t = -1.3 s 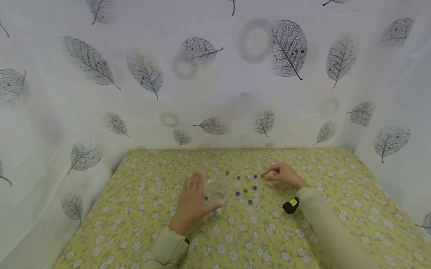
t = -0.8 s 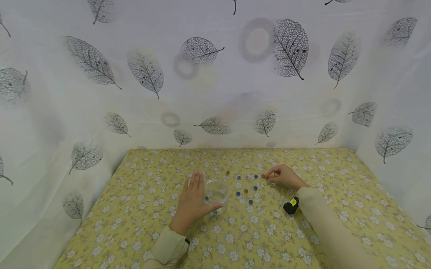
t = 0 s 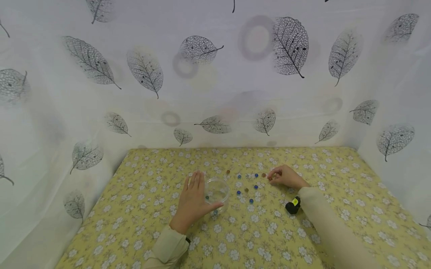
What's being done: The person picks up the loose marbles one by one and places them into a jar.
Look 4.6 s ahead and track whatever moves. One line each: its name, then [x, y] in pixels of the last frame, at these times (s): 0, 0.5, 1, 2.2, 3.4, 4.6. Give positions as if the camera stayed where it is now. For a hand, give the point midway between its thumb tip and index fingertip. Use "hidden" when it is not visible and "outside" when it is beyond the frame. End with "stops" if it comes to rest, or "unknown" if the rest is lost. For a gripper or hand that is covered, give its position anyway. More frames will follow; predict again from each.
red marble: [270, 179] [272, 179] [272, 177] [258, 175] [229, 184] hidden
right hand: [269, 181] [270, 181] [271, 180] [256, 176] [226, 187] [222, 190]

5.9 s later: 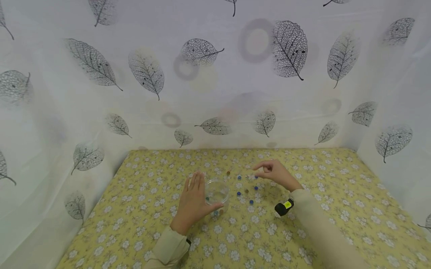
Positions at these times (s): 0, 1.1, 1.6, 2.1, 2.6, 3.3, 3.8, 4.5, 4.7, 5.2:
amber marble: [263, 176] [263, 176] [263, 176] [264, 176] [266, 175] [261, 171] [250, 173] [230, 184] [227, 186] [226, 189]
right hand: [254, 173] [262, 177] [262, 178] [262, 178] [264, 177] [260, 173] [248, 175] [228, 186] [225, 188] [223, 191]

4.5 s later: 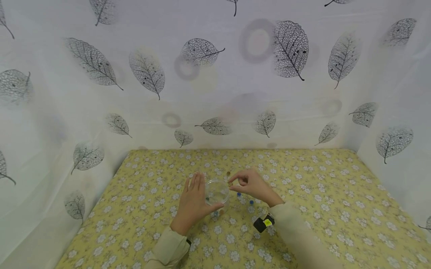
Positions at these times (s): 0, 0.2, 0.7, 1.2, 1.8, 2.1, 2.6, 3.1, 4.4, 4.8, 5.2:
right hand: [228, 186] [225, 189] [224, 191] [223, 192] [226, 188] [234, 181] [247, 172] [253, 173] [255, 179] stops

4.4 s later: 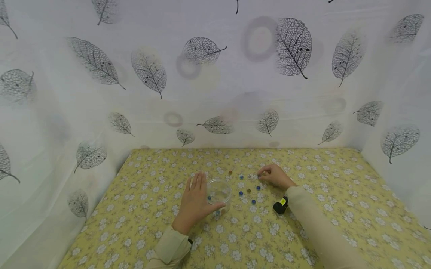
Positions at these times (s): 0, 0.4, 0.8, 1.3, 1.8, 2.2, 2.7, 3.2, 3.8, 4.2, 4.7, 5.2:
blue marble: [259, 177] [259, 177] [260, 176] [262, 176] [261, 173] [256, 172] [246, 175] [236, 178] [230, 185] [228, 187] [227, 188] hidden
right hand: [257, 178] [258, 179] [259, 178] [260, 177] [259, 175] [253, 174] [244, 176] [234, 180] [228, 187] [225, 188] stops

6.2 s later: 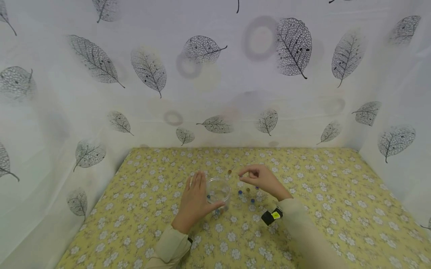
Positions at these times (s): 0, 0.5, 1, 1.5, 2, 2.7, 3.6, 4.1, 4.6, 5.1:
right hand: [238, 178] [247, 187] [250, 196] [251, 201] [251, 203] [251, 204] [252, 204] [252, 205] [250, 204] [250, 199]

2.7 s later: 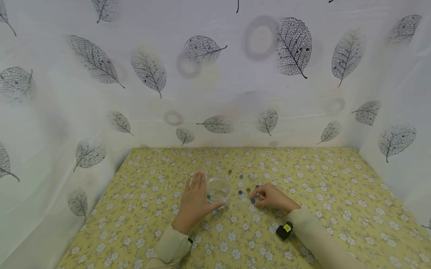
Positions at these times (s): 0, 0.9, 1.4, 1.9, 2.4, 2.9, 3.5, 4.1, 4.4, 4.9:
blue marble: [253, 201] [253, 201] [253, 202] [252, 200] [252, 195] [251, 189] [246, 182] [234, 180] [232, 180] [228, 183]
right hand: [251, 204] [252, 204] [252, 205] [250, 204] [251, 199] [250, 193] [244, 185] [233, 184] [230, 183] [227, 185]

